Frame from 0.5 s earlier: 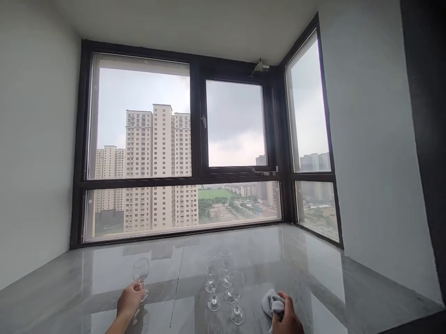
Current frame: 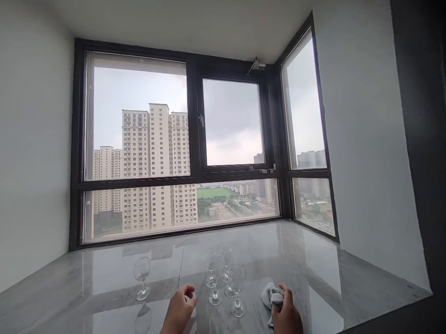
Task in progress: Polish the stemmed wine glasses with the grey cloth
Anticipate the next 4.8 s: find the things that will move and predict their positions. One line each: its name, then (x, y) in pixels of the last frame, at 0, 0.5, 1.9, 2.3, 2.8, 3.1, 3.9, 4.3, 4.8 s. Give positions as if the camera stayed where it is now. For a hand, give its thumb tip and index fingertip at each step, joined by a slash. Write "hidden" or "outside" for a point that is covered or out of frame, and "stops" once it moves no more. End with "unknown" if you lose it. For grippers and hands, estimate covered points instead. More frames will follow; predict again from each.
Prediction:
stemmed wine glass: (214, 283) (215, 285) (138, 291) stops
stemmed wine glass: (211, 267) (211, 267) (211, 267) (213, 266) (153, 314) (146, 314) (128, 313) (123, 308) (111, 315)
left hand: (193, 297)/(193, 293) (214, 293)/(215, 295) (200, 314)/(204, 309) (218, 287)/(221, 285) outside unknown

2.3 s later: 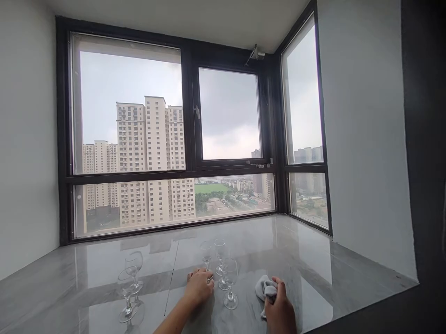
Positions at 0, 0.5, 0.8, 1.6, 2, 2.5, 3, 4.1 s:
stemmed wine glass: (207, 260) (145, 308) (137, 308) (117, 308) (113, 304) (100, 311) (102, 307) (102, 307)
stemmed wine glass: (230, 282) (230, 282) (230, 282) (230, 282) (230, 282) (230, 282) (230, 282) (156, 268)
left hand: (212, 280)/(215, 278) outside/(163, 332) unknown

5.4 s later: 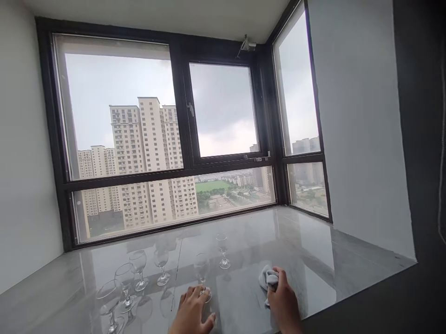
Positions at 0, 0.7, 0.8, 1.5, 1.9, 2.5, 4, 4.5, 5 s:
grey cloth: (268, 279) (267, 280) (268, 281) (270, 281) (270, 281) (268, 282) hidden (214, 276) (216, 283)
stemmed wine glass: (202, 274) (154, 279) stops
stemmed wine glass: (223, 250) (223, 250) (223, 250) (211, 267) (159, 298) (145, 314) (209, 273) (211, 282) (202, 271)
left hand: (212, 317)/(209, 291) (169, 315)/(163, 295) (180, 322)/(174, 301) (223, 310)/(219, 286) outside/(165, 324) outside/(149, 331) (195, 296)/(202, 288) (202, 296)/(204, 296) (195, 282)/(199, 290)

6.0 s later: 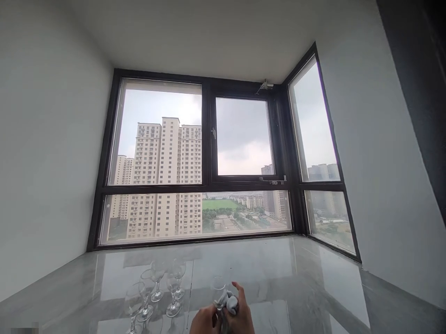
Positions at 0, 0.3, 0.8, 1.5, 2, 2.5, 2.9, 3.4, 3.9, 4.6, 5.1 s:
grey cloth: (230, 303) (229, 305) (232, 304) (235, 279) (300, 305) (299, 304) (302, 303) (306, 309) stops
stemmed wine glass: (173, 292) (173, 292) (173, 292) (173, 292) (173, 292) (173, 292) (173, 292) (173, 292) (173, 285) (198, 277) (218, 292)
stemmed wine glass: (219, 296) (218, 296) (218, 298) (216, 299) (216, 297) (229, 282) (247, 265) (249, 269) stops
left hand: (219, 316)/(221, 320) (215, 313)/(217, 315) (216, 316)/(218, 316) (217, 321)/(217, 318) (217, 317)/(217, 316) (232, 303)/(230, 304) (250, 279)/(248, 277) (213, 279)/(211, 276) (184, 280)/(164, 279) (199, 287)/(195, 277) (214, 300)/(216, 285)
right hand: (225, 306)/(232, 284) (223, 308)/(231, 285) (229, 299)/(237, 284) (240, 284)/(235, 266) (317, 321)/(301, 296) (314, 321)/(304, 301) (316, 324)/(305, 302) (317, 323)/(307, 305) stops

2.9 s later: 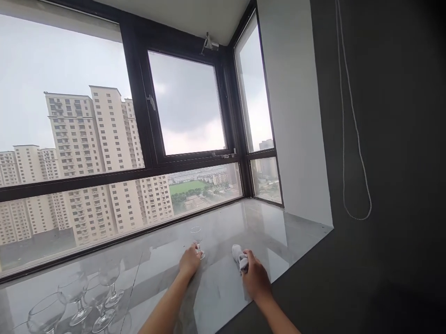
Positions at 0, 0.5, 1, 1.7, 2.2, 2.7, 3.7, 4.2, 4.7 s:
stemmed wine glass: (98, 304) (98, 304) (97, 300) (137, 275) (163, 280) (166, 281) stops
left hand: (200, 253)/(198, 251) (149, 274)/(148, 271) (110, 290)/(75, 302) (134, 288)/(128, 279) (154, 292)/(157, 276) (156, 295)/(159, 279) (156, 298)/(161, 279) stops

